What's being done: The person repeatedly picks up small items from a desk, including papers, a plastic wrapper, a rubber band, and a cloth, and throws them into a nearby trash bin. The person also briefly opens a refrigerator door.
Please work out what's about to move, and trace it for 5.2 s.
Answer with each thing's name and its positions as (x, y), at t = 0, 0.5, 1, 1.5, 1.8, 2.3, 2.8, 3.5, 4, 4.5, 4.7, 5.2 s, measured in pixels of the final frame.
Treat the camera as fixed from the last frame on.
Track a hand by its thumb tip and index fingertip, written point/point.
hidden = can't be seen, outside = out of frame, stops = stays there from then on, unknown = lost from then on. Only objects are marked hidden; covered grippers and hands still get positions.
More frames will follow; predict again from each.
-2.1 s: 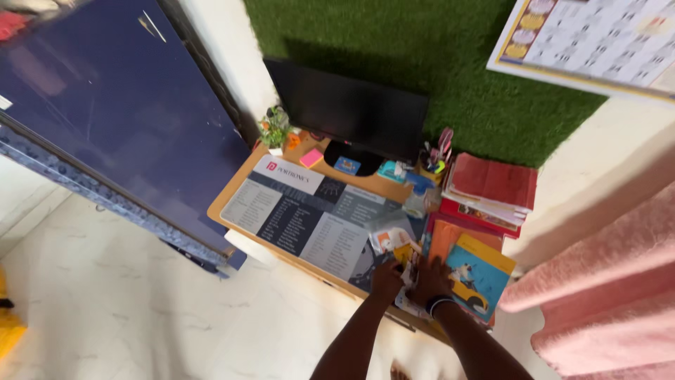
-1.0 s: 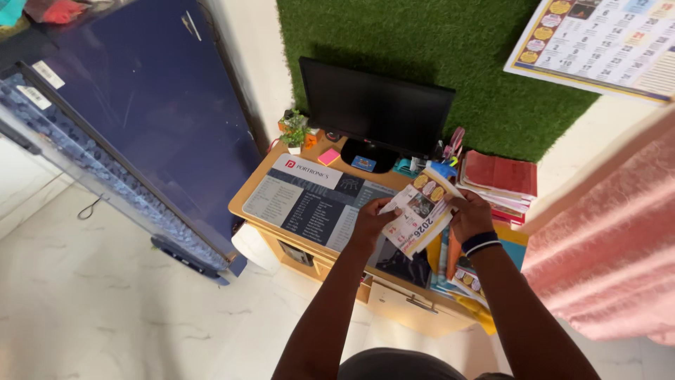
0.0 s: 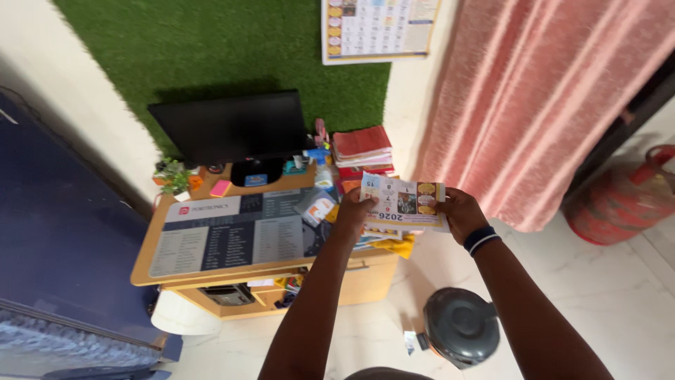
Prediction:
2026 calendar paper: (403, 203) (427, 210) (425, 217) (435, 222) (454, 233) (495, 265) (495, 271) (492, 279) (474, 314) (474, 362) (470, 356) (470, 334)
left hand: (377, 202)/(378, 194) (397, 214)/(402, 202) (380, 196)/(390, 198) (406, 204)/(405, 180) (425, 207)/(430, 192) (465, 229)/(470, 227) (467, 234)/(473, 240) (473, 248)/(477, 247) (466, 279)/(464, 277) (466, 308)/(458, 304) (467, 307)/(460, 304) (461, 305)/(456, 301)
right hand: (432, 202)/(430, 194) (455, 218)/(451, 203) (458, 216)/(448, 215) (455, 220)/(454, 211) (471, 235)/(473, 230) (529, 276)/(525, 269) (536, 284)/(521, 274) (524, 287)/(524, 286) (507, 329)/(505, 329) (495, 373)/(493, 376) (491, 365)/(493, 368) (496, 357)/(506, 364)

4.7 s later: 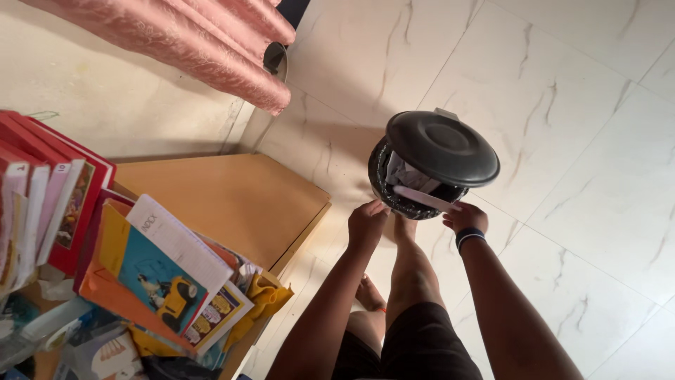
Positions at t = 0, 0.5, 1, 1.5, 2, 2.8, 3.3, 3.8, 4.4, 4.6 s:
2026 calendar paper: (425, 198) (411, 173) (411, 173) (411, 173) hidden hidden hidden hidden hidden hidden
clear plastic packet with orange label: (105, 357) (105, 357) (105, 357) (105, 357) (105, 357) (105, 357) (105, 357) (105, 357) (105, 357) (117, 346)
left hand: (387, 209)/(379, 200) (380, 217)/(372, 207) (156, 311)/(200, 223) outside outside outside outside outside outside outside/(151, 353)
right hand: (449, 208)/(452, 202) (449, 203)/(461, 191) (539, 237)/(472, 166) unknown

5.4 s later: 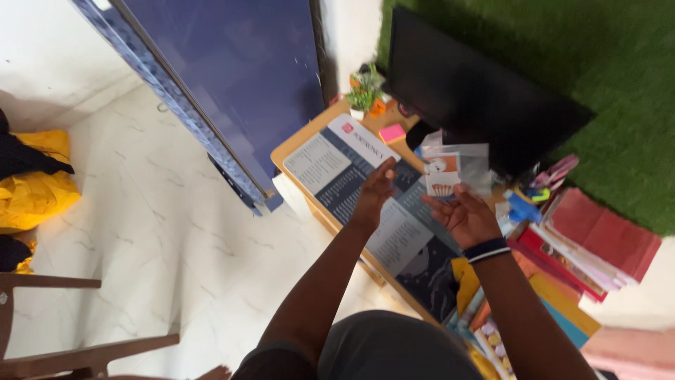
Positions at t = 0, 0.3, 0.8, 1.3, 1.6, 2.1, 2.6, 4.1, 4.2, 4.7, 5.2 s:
clear plastic packet with orange label: (456, 171) (443, 164) (446, 170) (426, 181) (421, 209) (485, 292) outside outside outside outside outside
left hand: (389, 174)/(391, 161) (411, 182)/(407, 156) (431, 185)/(424, 163) (412, 192)/(416, 168) (396, 218)/(415, 195) (455, 285)/(476, 243) outside outside outside outside outside
right hand: (458, 186)/(444, 181) (454, 184)/(436, 180) (468, 197)/(477, 175) (449, 209)/(447, 200) (428, 231)/(441, 219) (478, 315)/(492, 306) outside outside outside outside outside

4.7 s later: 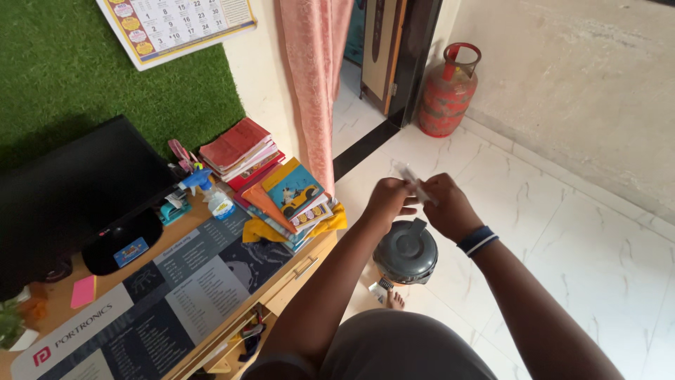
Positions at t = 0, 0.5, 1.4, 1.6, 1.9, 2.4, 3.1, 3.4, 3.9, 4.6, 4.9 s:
clear plastic packet with orange label: (412, 183) (417, 201) (423, 207) (423, 214) (413, 234) (416, 280) (410, 258) (410, 258) (410, 258) (410, 258) hidden
left hand: (415, 183)/(420, 187) (415, 194)/(405, 179) (410, 187)/(405, 187) (409, 192)/(403, 193) (405, 210)/(399, 215) (408, 250)/(401, 254) (407, 246)/(405, 249) (401, 242)/(401, 245) (393, 223)/(396, 225) (346, 188)/(352, 193) (312, 196)/(320, 199)
right hand: (426, 203)/(421, 189) (432, 211)/(428, 200) (436, 201)/(432, 194) (435, 202)/(432, 196) (434, 216)/(432, 216) (434, 259)/(432, 261) (454, 247)/(458, 256) (459, 248)/(460, 258) (460, 224)/(450, 235) (448, 173)/(422, 180) (409, 165)/(380, 174)

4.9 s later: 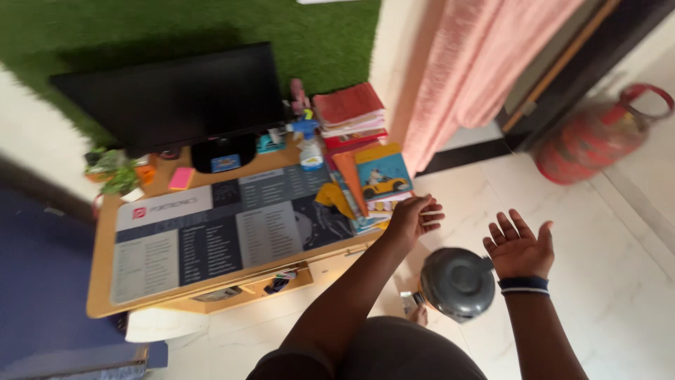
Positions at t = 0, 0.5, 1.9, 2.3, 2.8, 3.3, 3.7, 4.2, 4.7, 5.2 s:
left hand: (428, 196)/(433, 202) (384, 199)/(394, 201) outside/(178, 296) outside/(64, 340) (4, 360)/(67, 301) (44, 317)/(67, 301) (69, 267)/(83, 262) (124, 216)/(138, 214) (140, 189)/(156, 186) (176, 187)/(186, 184)
right hand: (553, 221)/(510, 212) (513, 194)/(464, 193) (350, 232)/(288, 219) (250, 261)/(208, 246) (236, 195)/(197, 206) (230, 156)/(199, 180) (205, 158)/(178, 182) (193, 160)/(186, 180) (177, 187)/(181, 189) (235, 172)/(236, 168)

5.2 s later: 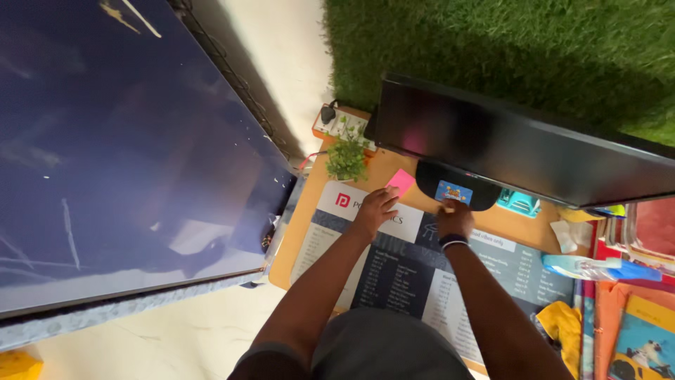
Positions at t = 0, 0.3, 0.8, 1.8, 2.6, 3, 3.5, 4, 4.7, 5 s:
small white printed wrapper: (568, 235) (568, 235) (568, 235) (506, 224) (469, 257) (483, 271) (538, 353) outside outside outside
left hand: (382, 193)/(389, 188) (390, 198)/(398, 193) (398, 215)/(415, 220) (495, 240)/(487, 226) (456, 252)/(462, 240) (453, 261)/(467, 263) (531, 368)/(550, 348) outside outside outside
right hand: (443, 205)/(447, 199) (452, 216)/(462, 205) (501, 219)/(511, 211) (523, 244)/(526, 244) (491, 268)/(496, 261) (504, 293)/(501, 281) outside outside outside outside

